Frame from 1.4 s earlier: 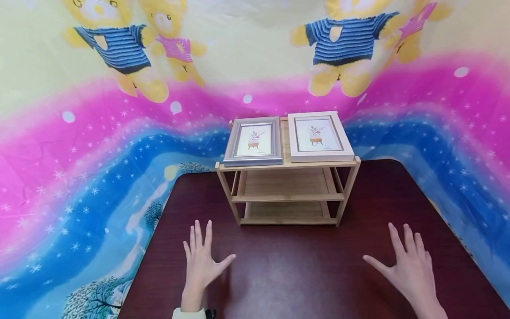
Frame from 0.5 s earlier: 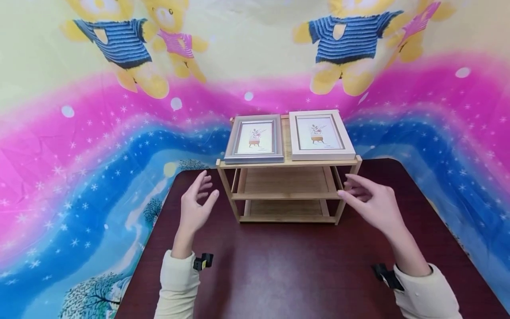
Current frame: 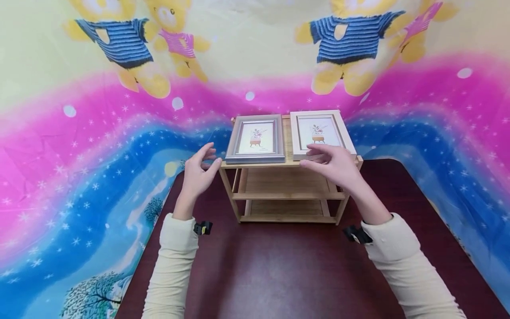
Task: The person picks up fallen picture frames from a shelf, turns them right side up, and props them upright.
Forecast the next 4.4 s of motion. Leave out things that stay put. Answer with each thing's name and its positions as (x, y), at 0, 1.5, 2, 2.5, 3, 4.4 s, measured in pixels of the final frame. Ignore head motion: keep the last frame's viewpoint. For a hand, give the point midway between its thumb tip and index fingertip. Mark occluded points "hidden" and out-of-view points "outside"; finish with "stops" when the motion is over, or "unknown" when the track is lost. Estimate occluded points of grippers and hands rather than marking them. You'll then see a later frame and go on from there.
silver-gray picture frame: (256, 137) (256, 138) (255, 133) (253, 128) (253, 125) (251, 114)
left hand: (219, 150) (238, 136) (236, 133) (231, 128) (230, 125) (227, 117)
right hand: (307, 155) (277, 157) (275, 150) (275, 140) (281, 124) (282, 120)

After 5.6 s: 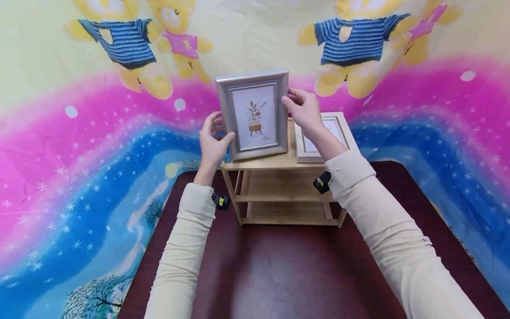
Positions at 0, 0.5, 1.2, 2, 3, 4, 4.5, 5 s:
left hand: (230, 121) (232, 125) (242, 129) (251, 133) (256, 133) (257, 134) (258, 135) (263, 137)
right hand: (286, 92) (275, 91) (274, 80) (274, 76) (273, 73) (266, 89) stops

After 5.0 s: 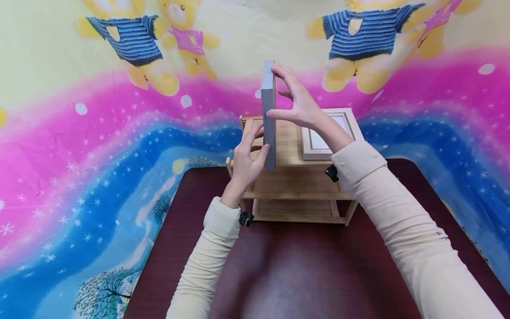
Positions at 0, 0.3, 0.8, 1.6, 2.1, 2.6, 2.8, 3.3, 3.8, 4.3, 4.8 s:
left hand: (269, 134) (266, 132) (264, 135) (251, 133) (251, 134) (250, 137) (257, 138) (264, 136) stops
right hand: (271, 89) (272, 90) (266, 90) (259, 91) (254, 94) (251, 97) unknown

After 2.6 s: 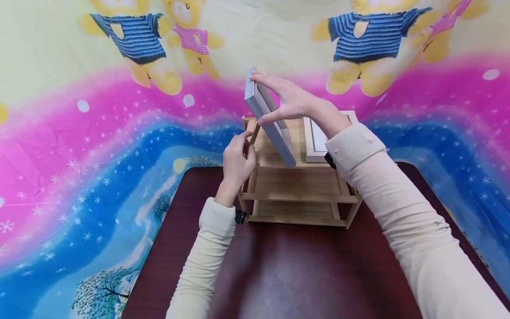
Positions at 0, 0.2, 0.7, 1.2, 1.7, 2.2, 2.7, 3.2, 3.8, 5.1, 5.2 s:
left hand: (254, 138) (261, 139) (268, 137) (266, 134) (268, 134) (269, 134) (267, 134) (260, 133) (251, 132) (238, 123) (237, 122)

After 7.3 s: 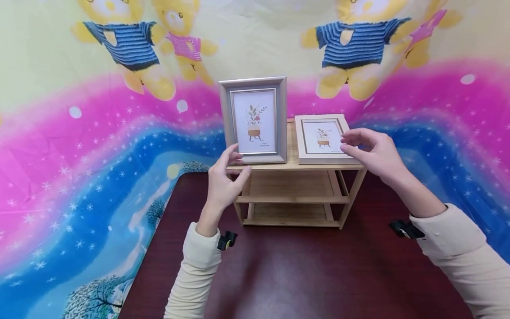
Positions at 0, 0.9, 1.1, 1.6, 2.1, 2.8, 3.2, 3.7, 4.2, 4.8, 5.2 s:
cream-white picture frame: (325, 138) (325, 138) (325, 138) (325, 138) (325, 138) (327, 132) (330, 127) (331, 122) (333, 118) stops
left hand: (247, 156) (302, 149) (309, 146) (315, 151) (316, 152) (317, 150) (316, 147) (314, 147) (314, 146) (307, 140) (306, 140)
right hand: (344, 141) (359, 127) (358, 125) (352, 133) (351, 135) (355, 129) (358, 125) (360, 120) stops

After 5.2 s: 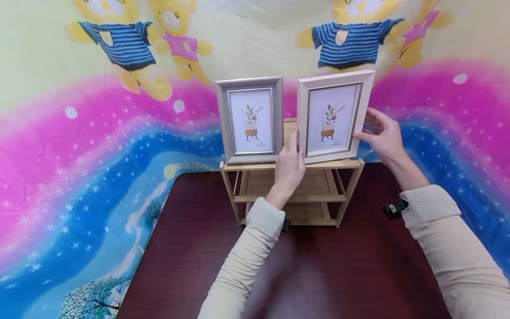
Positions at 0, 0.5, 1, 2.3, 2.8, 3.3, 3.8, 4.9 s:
left hand: (303, 139) (305, 141) (306, 142) (317, 146) (322, 143) stops
right hand: (359, 119) (355, 113) (355, 87) (340, 74) (338, 77) (335, 76) (341, 66) (336, 90)

